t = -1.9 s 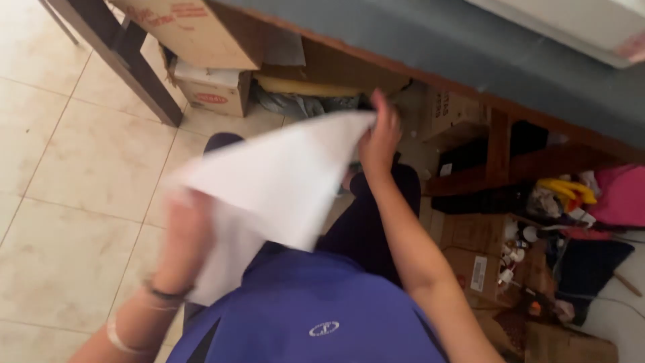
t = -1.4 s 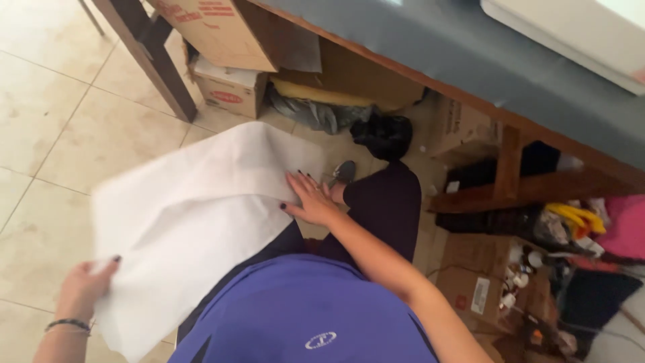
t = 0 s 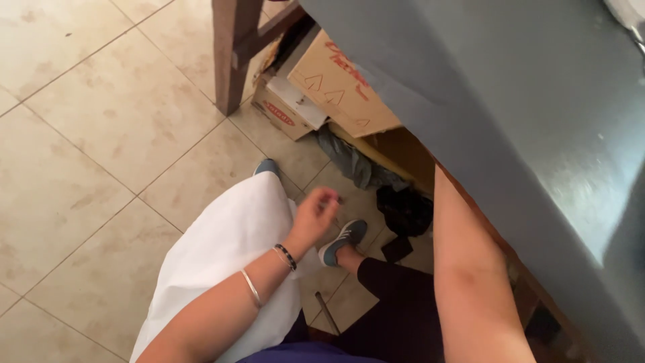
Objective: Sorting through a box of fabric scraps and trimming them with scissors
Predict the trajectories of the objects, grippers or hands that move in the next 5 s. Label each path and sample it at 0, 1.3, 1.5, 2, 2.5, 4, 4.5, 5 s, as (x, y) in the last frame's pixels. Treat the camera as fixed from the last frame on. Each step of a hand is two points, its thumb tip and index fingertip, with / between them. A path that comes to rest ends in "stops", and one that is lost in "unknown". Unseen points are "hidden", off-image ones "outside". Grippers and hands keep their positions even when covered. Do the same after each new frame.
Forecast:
open cardboard scrap box: (343, 89) (415, 258) (412, 253) (401, 246) (417, 257) stops
long light grey fabric strip: hidden (344, 281) (344, 281) (344, 281) (424, 279) (434, 302) (351, 271) (296, 227)
blue patterned fabric scrap: hidden (417, 252) (432, 245) (451, 243) stops
left hand: (334, 202)/(334, 196) (340, 269)/(346, 233) (342, 268)/(348, 231) (341, 268)/(345, 230) (399, 322)/(420, 268) (431, 324)/(444, 309) (329, 298)/(343, 262) (366, 265)/(367, 246)
right hand: (399, 130)/(406, 122) (420, 319)/(419, 308) (413, 280)/(406, 270) (399, 251)/(396, 241) (455, 293)/(460, 276) outside unknown

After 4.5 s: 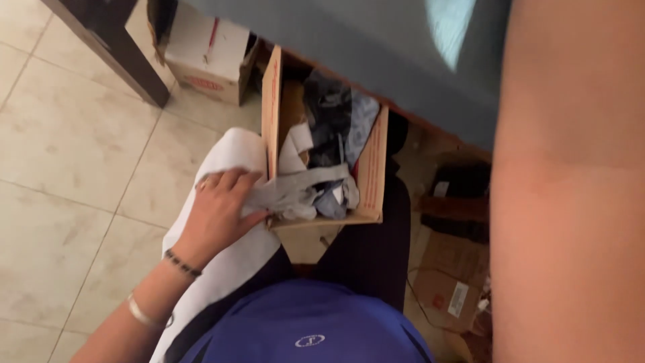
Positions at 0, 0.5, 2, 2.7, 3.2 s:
open cardboard scrap box: (322, 146) (322, 146) (331, 153) (315, 125) (303, 121)
long light grey fabric strip: (287, 188) (244, 174) (208, 237) (232, 208) (233, 237)
left hand: (264, 215)/(262, 178) (322, 184)/(315, 167) (155, 299)/(118, 246) (192, 287)/(194, 265) (210, 287)/(203, 268)

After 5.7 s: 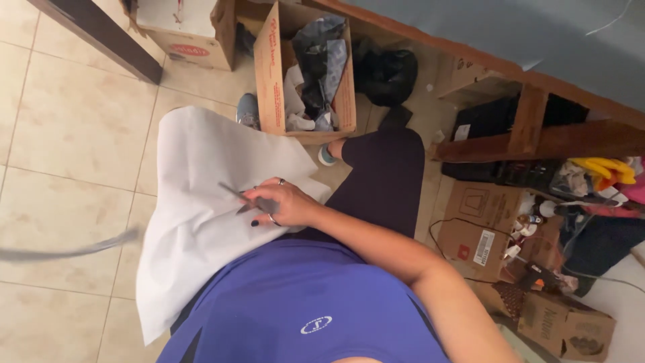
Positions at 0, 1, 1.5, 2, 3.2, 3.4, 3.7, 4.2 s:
open cardboard scrap box: (305, 73) (307, 111) (294, 102) (288, 97) (112, 67) (106, 82) (81, 68) (77, 69)
metal scissors: (247, 200) (339, 132) (350, 186) (375, 226) (268, 23) (275, 37) (283, 54) (298, 87)
long light grey fabric strip: (66, 251) (198, 120) (198, 120) (198, 120) hidden hidden hidden hidden
white-topped cardboard box: (186, 28) (186, 28) (186, 28) (186, 28) (186, 28) (194, 34) (202, 41) (217, 54)
left hand: (61, 90)/(61, 88) (277, 195)/(271, 203) (254, 129)/(241, 137) (242, 125)/(232, 133) (122, 154)/(126, 175) (123, 188)/(125, 207) (108, 183)/(108, 210) (81, 192)/(87, 219)
right hand: (251, 223)/(247, 197) (321, 131)/(325, 131) (320, 188)/(324, 186) (359, 238)/(341, 241) (261, 18)/(272, 15) (222, 28)/(231, 16) (237, 28)/(247, 24) (297, 86)/(302, 90)

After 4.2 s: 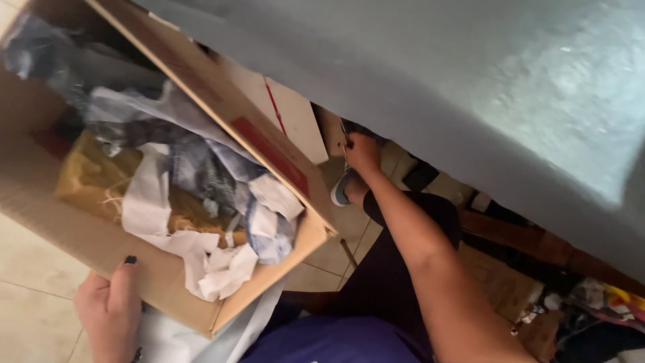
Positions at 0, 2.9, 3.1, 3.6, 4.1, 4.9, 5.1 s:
open cardboard scrap box: (161, 171) (118, 222) (142, 201) (210, 172) (296, 137) (265, 126) (260, 139)
metal scissors: (346, 146) (249, 97) (285, 160) (353, 175) (414, 176) (386, 194) (378, 199)
white-topped cardboard box: (282, 119) (275, 117) (286, 120) (197, 205) stops
left hand: (125, 267)/(126, 296) (38, 309)/(11, 335) (71, 307)/(53, 335) (157, 239)/(149, 265) (224, 167)/(218, 178) (213, 172)/(203, 178) (208, 183)/(200, 188)
right hand: (345, 146)/(349, 150) (270, 120)/(269, 119) (286, 175)/(292, 170) (351, 183)/(351, 184) (397, 188)/(392, 187) (362, 182)/(357, 185) (370, 206)/(362, 205)

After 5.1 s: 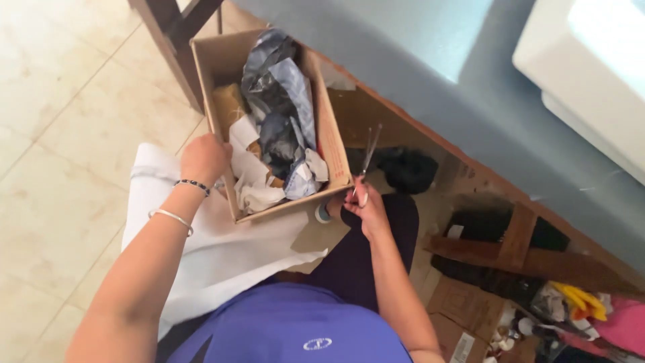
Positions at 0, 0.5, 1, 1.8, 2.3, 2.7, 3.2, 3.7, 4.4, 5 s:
open cardboard scrap box: (272, 121) (301, 124) (302, 125) (280, 114) stops
metal scissors: (364, 173) (369, 186) (389, 188) (309, 224) (311, 214) (313, 207) (312, 202) (316, 212) (313, 206) (335, 180)
long light grey fabric strip: (151, 173) (151, 173) (151, 173) (198, 179) (209, 178) (205, 174) (206, 174) (205, 175) (209, 173) (222, 176)
left hand: (227, 145)/(218, 151) (261, 136)/(250, 140) (263, 136)/(251, 145) (275, 169)/(272, 159) (292, 184)/(294, 182) (295, 183)/(298, 182) (295, 186)/(297, 186) (288, 174)/(291, 163) (293, 186)/(287, 169) (306, 189)/(296, 171)
right hand: (357, 175)/(350, 182) (355, 201)/(355, 206) (373, 198)/(373, 200) (300, 249)/(302, 242) (299, 233)/(307, 232) (300, 231)/(310, 234) (302, 224)/(310, 230) (302, 234)/(309, 235) (302, 232)/(310, 238) (305, 204)/(311, 198)

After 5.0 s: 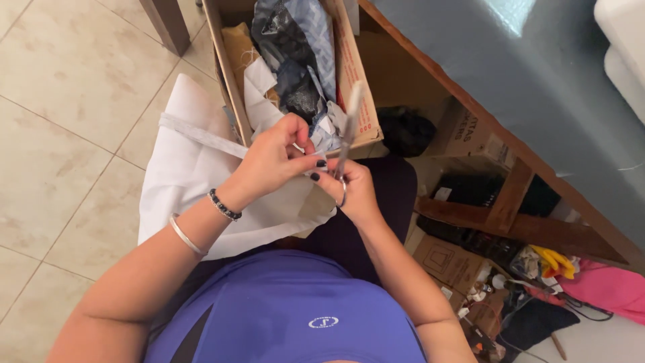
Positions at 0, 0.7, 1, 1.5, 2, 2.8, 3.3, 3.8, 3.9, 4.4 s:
metal scissors: (346, 149) (381, 148) (342, 196) (333, 171) (327, 167) (326, 171) (329, 174) (328, 165) (329, 174) (324, 173)
long light grey fabric strip: (222, 144) (220, 160) (211, 152) (206, 150) (206, 149) (204, 146) (201, 142) (197, 140) (198, 140) (211, 142)
left hand: (316, 160)/(305, 139) (323, 174)/(331, 170) (321, 153)/(324, 145) (314, 152)/(316, 148) (314, 154)/(316, 150) (310, 155)/(303, 134) (288, 149)/(293, 144) (285, 143)/(288, 139) (288, 139)/(291, 136) (305, 147)/(307, 146)
right hand: (311, 175)/(318, 168) (350, 173)/(353, 170) (333, 221)/(330, 216) (322, 197)/(329, 206) (318, 191)/(324, 193) (314, 194)/(321, 202) (320, 196)/(321, 203) (319, 191)/(321, 199) (317, 197)/(319, 202) (312, 194)/(317, 204)

